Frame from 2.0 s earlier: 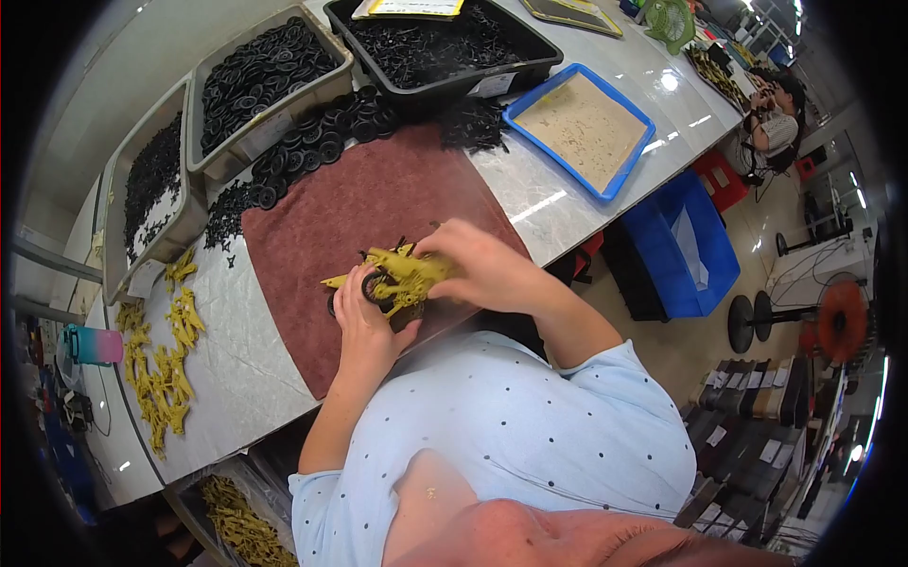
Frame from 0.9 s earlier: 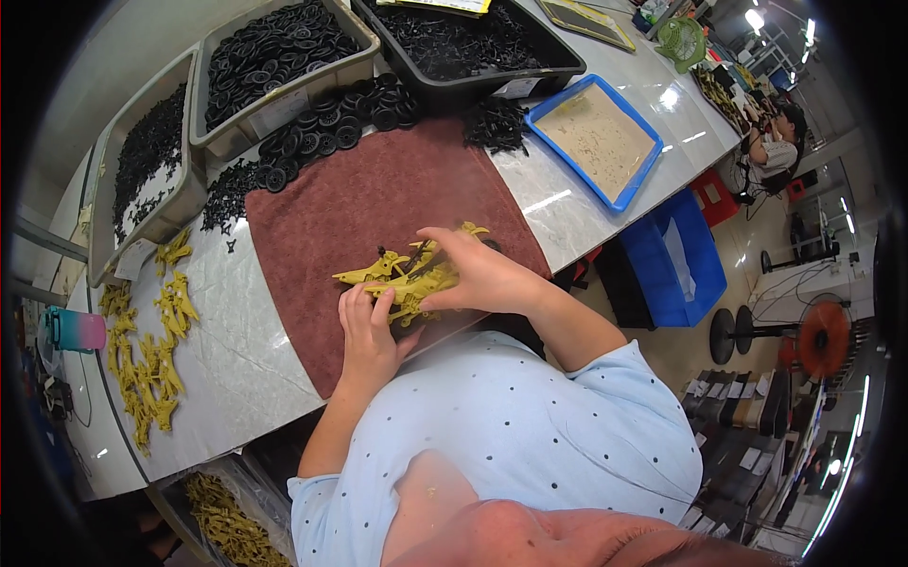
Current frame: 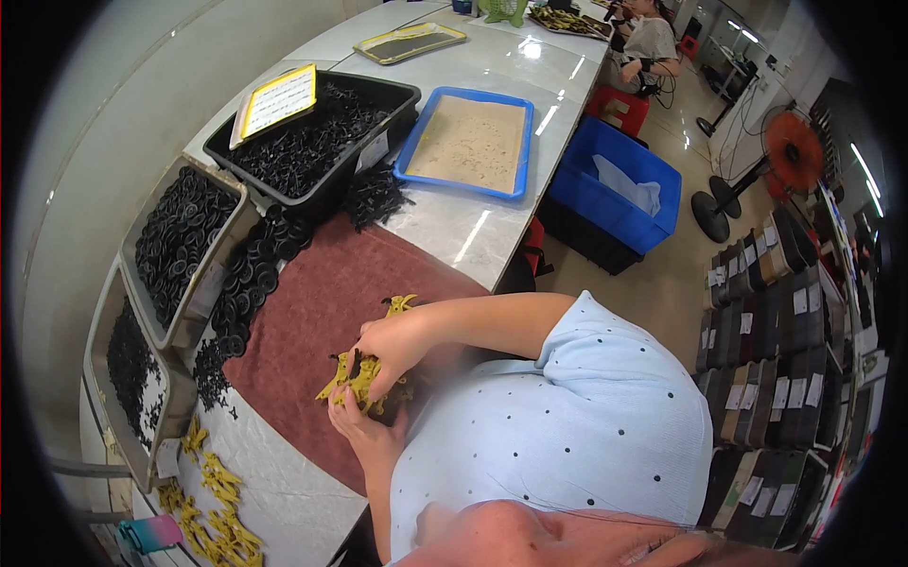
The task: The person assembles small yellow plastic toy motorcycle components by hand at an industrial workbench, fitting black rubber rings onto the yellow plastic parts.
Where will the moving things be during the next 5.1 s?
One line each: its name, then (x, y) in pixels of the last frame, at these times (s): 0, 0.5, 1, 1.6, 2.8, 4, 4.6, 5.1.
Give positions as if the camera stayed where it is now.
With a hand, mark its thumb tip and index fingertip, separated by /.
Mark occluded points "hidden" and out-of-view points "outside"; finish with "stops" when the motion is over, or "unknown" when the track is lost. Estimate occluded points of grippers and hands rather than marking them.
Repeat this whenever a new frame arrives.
bunch of yellow toy motorcycles: (363, 380) (361, 375) (455, 107) (461, 102) (453, 97) stops
bunch of yellow toy motorcycles: hidden hidden (377, 361) (377, 361) (377, 361) (363, 383) (346, 344) (397, 385)
left hand: (398, 406)/(348, 389) (404, 407)/(338, 395) (352, 450)/(331, 443) (353, 451)/(345, 443) (356, 457)/(351, 449) (368, 439)/(355, 433) (368, 432)/(355, 429) (419, 408)/(353, 391)
right hand: (378, 402)/(357, 372) (375, 383)/(366, 365) (450, 111)/(450, 102) (455, 109)/(465, 90) (459, 66)/(474, 50) (366, 377)/(329, 371) (367, 342)/(331, 332) (426, 376)/(368, 375)

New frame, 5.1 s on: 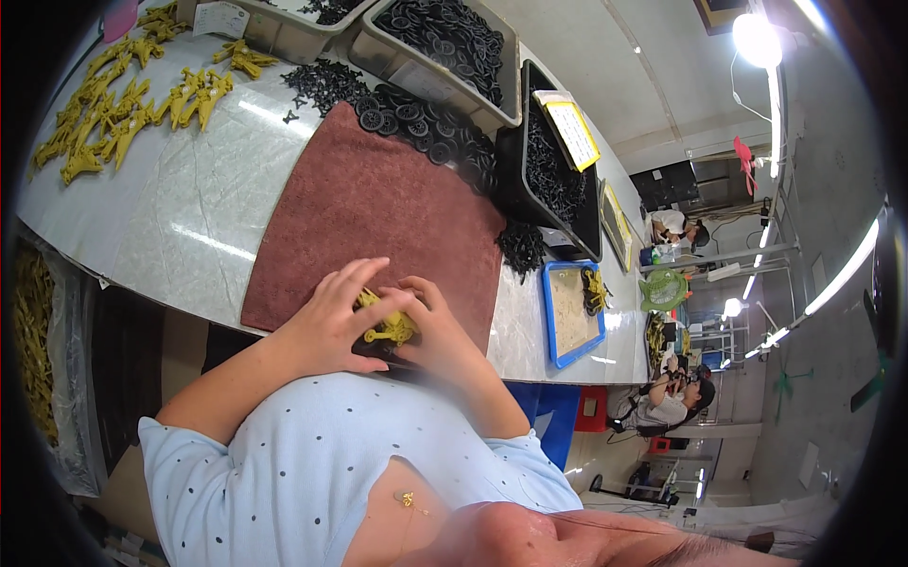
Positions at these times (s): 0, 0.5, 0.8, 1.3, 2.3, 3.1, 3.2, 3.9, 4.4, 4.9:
bunch of yellow toy motorcycles: (386, 323) (394, 326) (394, 322) (391, 316) (574, 292) (570, 283) (572, 283) (593, 300) stops
handful of yellow motorcycle bodies: hidden hidden hidden hidden hidden hidden hidden (107, 124) (90, 133) (156, 174)
left hand: (381, 357)/(402, 290) (379, 350)/(401, 313) (378, 347)/(402, 309) (371, 348)/(402, 300) (332, 296)/(347, 280) (322, 280)/(334, 273) (321, 277)/(334, 270) (321, 253)/(330, 231) (123, 117)/(103, 105) (96, 105)/(83, 99)
right hand: (400, 348)/(389, 290) (416, 342)/(449, 289) (411, 330)/(422, 300) (400, 333)/(397, 297) (583, 285)/(586, 285) (577, 283)/(594, 286) (578, 281)/(597, 286) (601, 300)/(632, 302) (495, 303)/(526, 293) (498, 300)/(518, 288)

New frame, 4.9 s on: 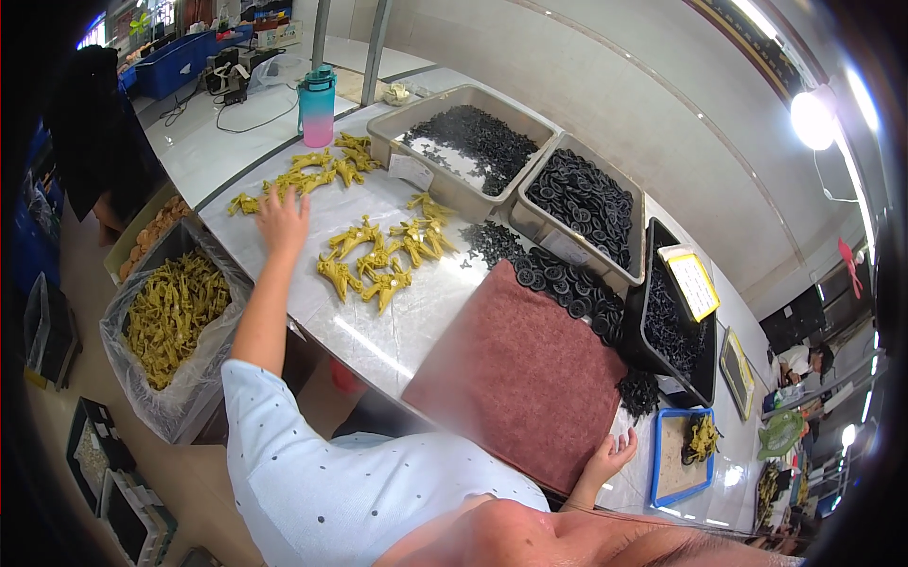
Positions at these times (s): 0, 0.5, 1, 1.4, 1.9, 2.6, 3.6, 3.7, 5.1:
handful of yellow motorcycle bodies: (267, 197) (306, 218) (328, 243) (348, 243) (322, 245) stops
yellow motorcycle body half: (428, 207) (428, 207) (428, 207) hidden hidden hidden hidden (441, 206) (525, 331)
left hand: (306, 199)/(292, 187) (300, 210)/(292, 202) (324, 235)/(306, 222) (327, 237)/(310, 229) (324, 239)/(315, 237) (324, 246)/(314, 233) (441, 203)/(441, 200) (448, 197)/(449, 192) (530, 322)/(530, 312)

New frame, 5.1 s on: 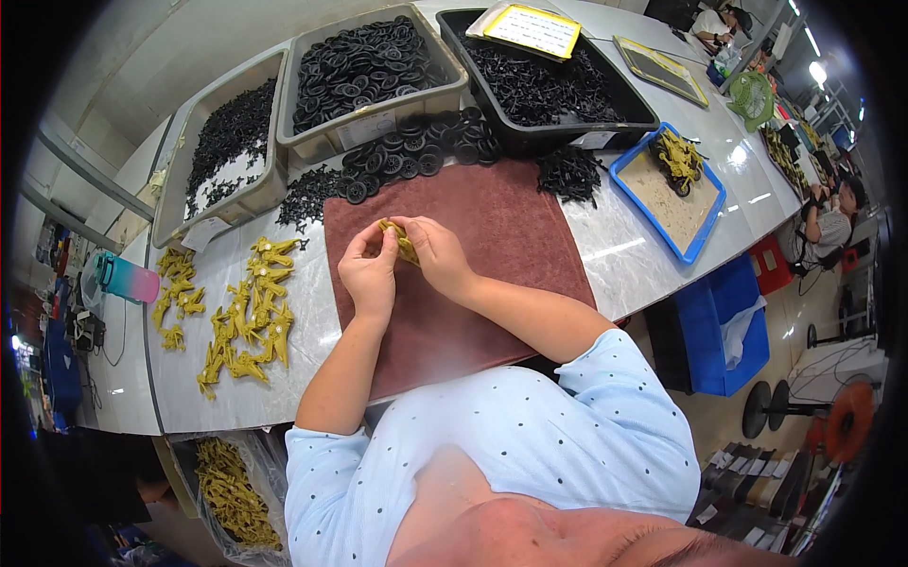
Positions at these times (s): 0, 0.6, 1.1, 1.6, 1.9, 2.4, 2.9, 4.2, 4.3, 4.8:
yellow motorcycle body half: (396, 241) (376, 236) (365, 233) (370, 230) (354, 238) stops
yellow motorcycle body half: (406, 247) (449, 196) (532, 216) (624, 256) (622, 258) stops
yellow motorcycle body half: hidden hidden hidden hidden hidden (382, 244) (449, 278) (460, 276) (457, 271) (430, 261)
left hand: (391, 231)/(385, 220) (348, 222)/(346, 210) (334, 225)/(326, 218) (350, 237)/(351, 220) (288, 241)/(289, 238) (399, 219)/(391, 211) (457, 240)/(453, 228) (502, 282)/(468, 215) (499, 281)/(471, 223) (455, 259)/(453, 233)
right hand: (410, 225)/(396, 222) (471, 166)/(455, 171) (544, 177)/(534, 184) (637, 225)/(643, 222) (611, 206)/(612, 196) (476, 242)/(470, 208) (468, 273)/(466, 226) (499, 264)/(480, 237) (497, 264)/(478, 240) (492, 242)/(479, 236)

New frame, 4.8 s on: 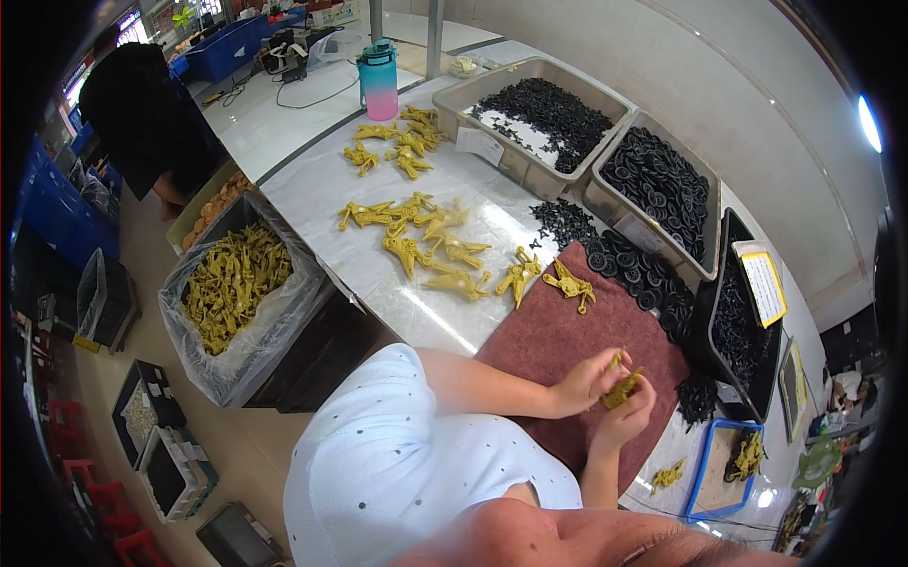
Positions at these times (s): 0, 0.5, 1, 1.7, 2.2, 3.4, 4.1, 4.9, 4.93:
yellow motorcycle body half: (617, 360) (602, 327) (636, 345) (632, 334) stops
yellow motorcycle body half: (621, 390) (692, 401) (670, 467) (678, 461) (690, 463) (690, 463) (690, 463) hidden hidden
yellow motorcycle body half: (518, 275) (518, 275) (518, 275) (568, 316) (610, 351) (608, 389) (663, 371) stops
yellow motorcycle body half: hidden hidden hidden hidden (605, 353) (608, 383) (592, 361) (682, 433) (686, 438)
left hand: (621, 374)/(628, 357) (606, 316)/(601, 309) (626, 353)/(634, 327) (534, 278)/(536, 250) (614, 334)/(626, 330) (613, 364)/(619, 363) (609, 332)/(607, 341) (600, 379)/(608, 357) (600, 375)/(609, 358)
right hand: (644, 389)/(636, 376) (699, 417)/(707, 411) (681, 480)/(693, 480) (684, 461)/(700, 457) (643, 398)/(655, 384) (609, 389)/(619, 389) (664, 383)/(669, 382) (659, 433)/(675, 417) (668, 445)/(685, 430)

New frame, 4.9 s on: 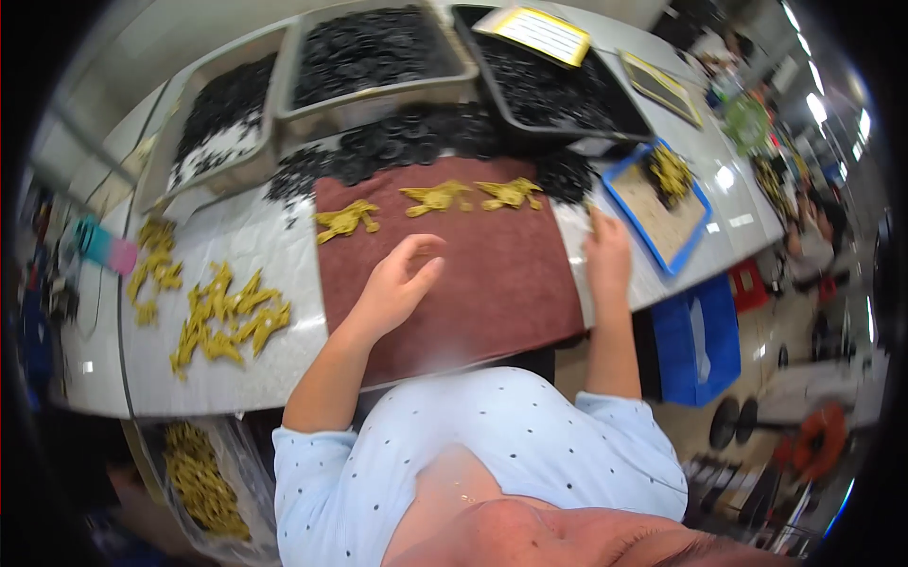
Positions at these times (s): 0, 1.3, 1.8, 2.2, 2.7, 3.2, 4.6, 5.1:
yellow motorcycle body half: (592, 215) (609, 234) (609, 234) (609, 234) (609, 234) hidden hidden hidden
yellow motorcycle body half: (267, 325) (400, 276) (410, 282) (407, 283) (378, 266) (366, 270) hidden (345, 259)
yellow motorcycle body half: hidden (406, 275) (417, 278) (415, 277) (441, 245) (529, 223) (607, 232) (607, 232)
yellow motorcycle body: hidden (247, 285) (247, 285) (247, 285) (247, 285) (247, 285) (383, 255) (403, 277)
left hand: (437, 263)/(433, 237) (398, 252)/(413, 240) (407, 260)/(420, 251) (402, 258)/(420, 247) (365, 238)/(384, 230) (367, 266)/(370, 251) (396, 263)/(375, 216) (412, 269)/(405, 233)
right hand: (582, 236)/(584, 209) (424, 257)/(422, 241) (419, 272)/(432, 257) (415, 279)/(432, 260) (428, 255)/(432, 253) (537, 206)/(543, 212) (412, 281)/(402, 238) (410, 301)/(408, 261)

